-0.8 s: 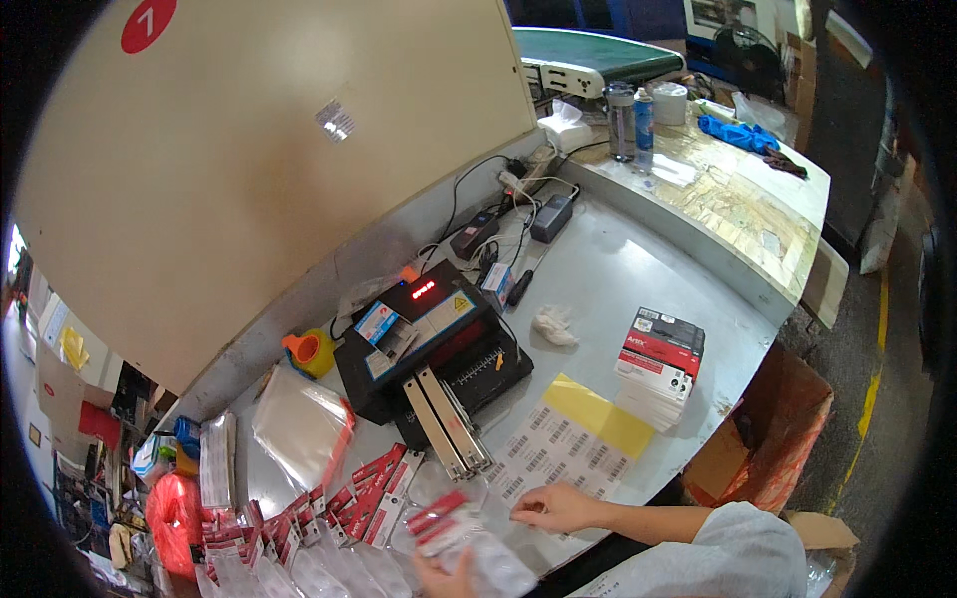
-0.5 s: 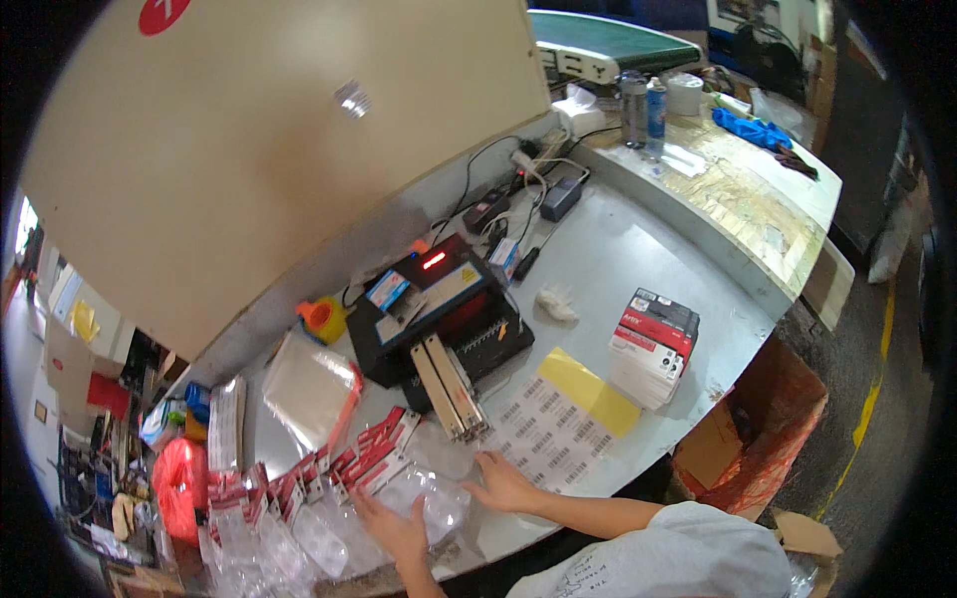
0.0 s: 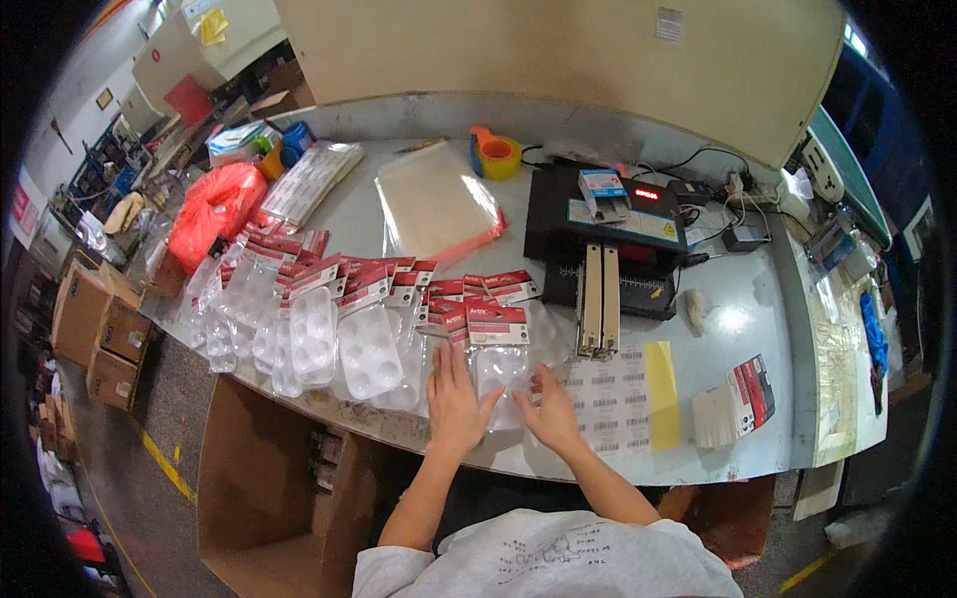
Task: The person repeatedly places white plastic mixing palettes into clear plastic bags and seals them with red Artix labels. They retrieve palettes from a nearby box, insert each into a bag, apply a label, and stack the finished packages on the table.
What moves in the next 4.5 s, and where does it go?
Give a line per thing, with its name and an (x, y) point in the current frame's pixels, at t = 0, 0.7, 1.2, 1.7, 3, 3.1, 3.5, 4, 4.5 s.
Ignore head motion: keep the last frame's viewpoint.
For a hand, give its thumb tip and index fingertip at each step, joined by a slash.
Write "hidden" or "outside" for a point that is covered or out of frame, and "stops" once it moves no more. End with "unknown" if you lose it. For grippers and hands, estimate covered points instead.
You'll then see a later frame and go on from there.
stack of bagged white palettes with red labels: (456, 341) (456, 341) (483, 362) (483, 350) (522, 355) (530, 374) (573, 392) (476, 355) (475, 361)
bagged white palette with red label: (535, 321) (518, 288) (523, 354) hidden hidden hidden hidden hidden hidden
left hand: (499, 392)/(454, 346) (492, 391)/(450, 353) (472, 393)/(450, 363) (460, 419)/(456, 389) (404, 344)/(360, 299) (404, 342)/(362, 298) (474, 384)/(462, 355) (474, 371)/(419, 333) (466, 365)/(434, 327)
right hand: (518, 396)/(539, 368) (537, 314)/(554, 305) (515, 361)/(539, 357) (480, 368)/(490, 352) (506, 387)/(542, 354) (520, 402)/(559, 364) (561, 424)/(590, 387) (473, 378)/(497, 366) (474, 378)/(495, 344)

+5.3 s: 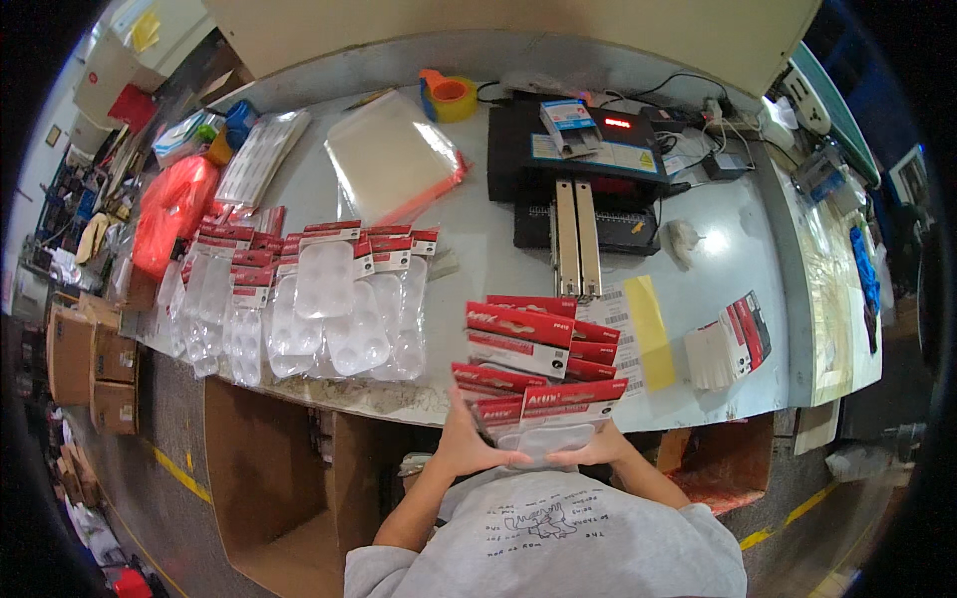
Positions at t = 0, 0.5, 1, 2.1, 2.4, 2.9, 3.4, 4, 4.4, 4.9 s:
stack of bagged white palettes with red labels: (538, 396) (508, 363) (513, 371) (537, 399) (517, 375) (528, 349) (532, 373) (389, 268) (329, 239) (527, 359)
left hand: (528, 458)/(469, 372) (500, 424)/(471, 350) (514, 438)/(500, 364) (494, 421)/(458, 328) (496, 432)/(478, 347) (523, 438)/(476, 335) (520, 427)/(482, 351) (381, 303)/(344, 255) (311, 251)/(326, 238) (521, 429)/(500, 348)
right hand: (552, 462)/(553, 398) (539, 428)/(525, 352) (562, 432)/(532, 376) (538, 426)/(536, 346) (545, 420)/(538, 332) (531, 433)/(525, 346) (528, 408)/(524, 359) (415, 301)/(407, 280) (348, 270)/(350, 252) (540, 430)/(521, 377)

